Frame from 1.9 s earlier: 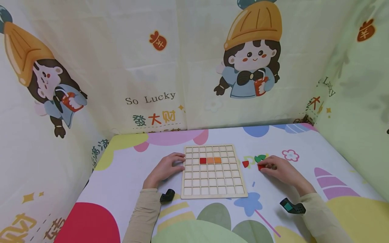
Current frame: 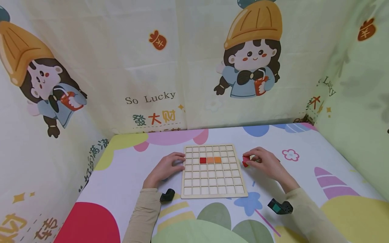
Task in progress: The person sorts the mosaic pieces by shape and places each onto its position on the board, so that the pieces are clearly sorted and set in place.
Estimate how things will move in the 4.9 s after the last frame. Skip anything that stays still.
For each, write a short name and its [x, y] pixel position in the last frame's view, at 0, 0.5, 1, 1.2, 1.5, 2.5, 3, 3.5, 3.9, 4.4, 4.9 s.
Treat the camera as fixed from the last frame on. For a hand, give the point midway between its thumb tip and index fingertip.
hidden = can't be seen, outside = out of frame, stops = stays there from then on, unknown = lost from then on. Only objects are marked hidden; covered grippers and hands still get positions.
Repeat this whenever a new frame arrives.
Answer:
red square tile: [246, 159] [241, 157] [239, 156] [238, 155] [237, 155] [232, 156] [228, 157] [225, 159] stops
right hand: [246, 161] [241, 160] [238, 158] [237, 157] [236, 157] [232, 158] [227, 159] [225, 160] stops

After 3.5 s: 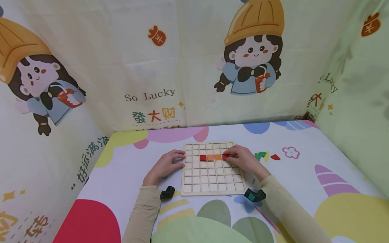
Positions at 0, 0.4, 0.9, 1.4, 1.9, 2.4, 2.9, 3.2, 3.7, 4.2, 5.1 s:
right hand: [225, 158] [224, 158] [224, 158] [224, 158] [224, 158] [229, 157] [255, 156] [260, 158] [259, 158] stops

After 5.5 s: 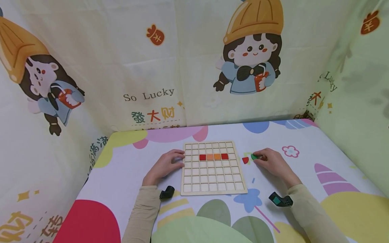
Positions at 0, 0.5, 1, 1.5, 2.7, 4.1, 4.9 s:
green quarter-circle tile: [255, 157] [251, 154] [243, 157] [235, 158] [220, 159] [204, 163] [203, 163]
right hand: [255, 158] [252, 156] [244, 158] [236, 159] [220, 160] [203, 165] [202, 165]

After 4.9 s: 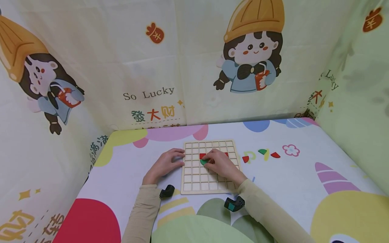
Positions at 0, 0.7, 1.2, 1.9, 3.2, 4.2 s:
right hand: [203, 164] [203, 165] [203, 165] [213, 161] [258, 148] [262, 152]

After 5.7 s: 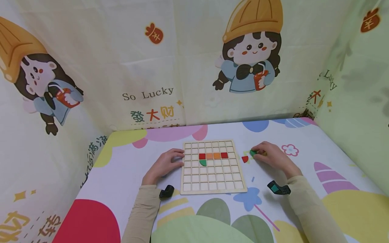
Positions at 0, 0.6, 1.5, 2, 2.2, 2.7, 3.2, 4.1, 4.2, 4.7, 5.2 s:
green quarter-circle tile: [253, 153] [250, 150] [239, 153] [230, 156] [227, 157] [219, 158] [212, 160] stops
right hand: [254, 155] [250, 152] [240, 155] [230, 159] [228, 159] [219, 160] [211, 162] stops

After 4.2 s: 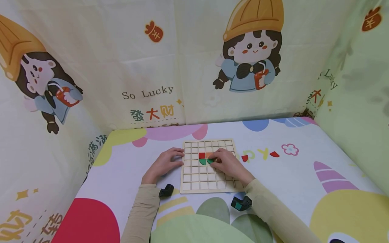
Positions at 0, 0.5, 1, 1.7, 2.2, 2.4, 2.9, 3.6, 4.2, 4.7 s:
right hand: [209, 163] [209, 163] [209, 164] [210, 161] [221, 158] [236, 154] [253, 155] [245, 160] stops

